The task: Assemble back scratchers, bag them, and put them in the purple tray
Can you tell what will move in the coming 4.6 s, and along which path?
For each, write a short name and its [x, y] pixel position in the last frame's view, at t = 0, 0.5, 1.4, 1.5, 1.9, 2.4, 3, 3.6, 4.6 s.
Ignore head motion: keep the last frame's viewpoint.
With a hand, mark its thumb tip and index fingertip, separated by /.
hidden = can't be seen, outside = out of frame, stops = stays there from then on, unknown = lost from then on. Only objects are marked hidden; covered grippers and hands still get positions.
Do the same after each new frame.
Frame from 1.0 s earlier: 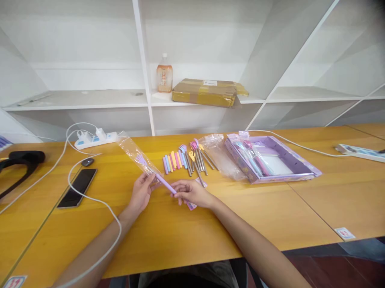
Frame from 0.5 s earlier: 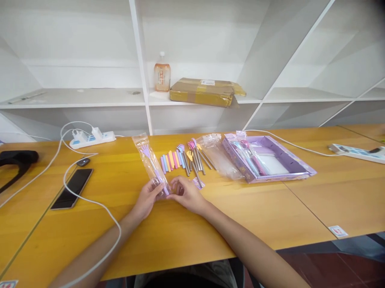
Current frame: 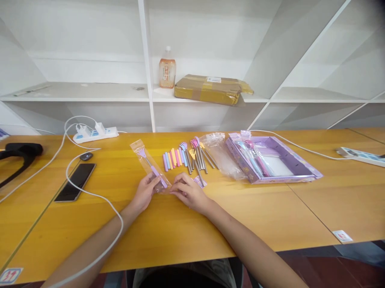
purple back scratcher: [154, 170] [160, 168] [166, 171] [168, 172] [161, 213] [170, 229] [172, 246] stops
clear plastic sleeve bag: [150, 166] [157, 164] [163, 166] [166, 167] [161, 208] [170, 227] [172, 240] [174, 243] [174, 242]
left hand: [162, 175]/[162, 177] [168, 182]/[169, 181] [172, 194]/[173, 181] [171, 192]/[172, 184] [153, 173]/[152, 171] [160, 173]/[161, 178] [171, 183]/[169, 189] [177, 197]/[178, 188] [178, 196]/[177, 181]
right hand: [172, 192]/[170, 192] [172, 188]/[172, 190] [171, 192]/[175, 192] [171, 197]/[175, 195] [177, 240]/[178, 231] [192, 205]/[193, 192] [180, 184]/[185, 182] [180, 178]/[185, 178] [179, 181]/[177, 181]

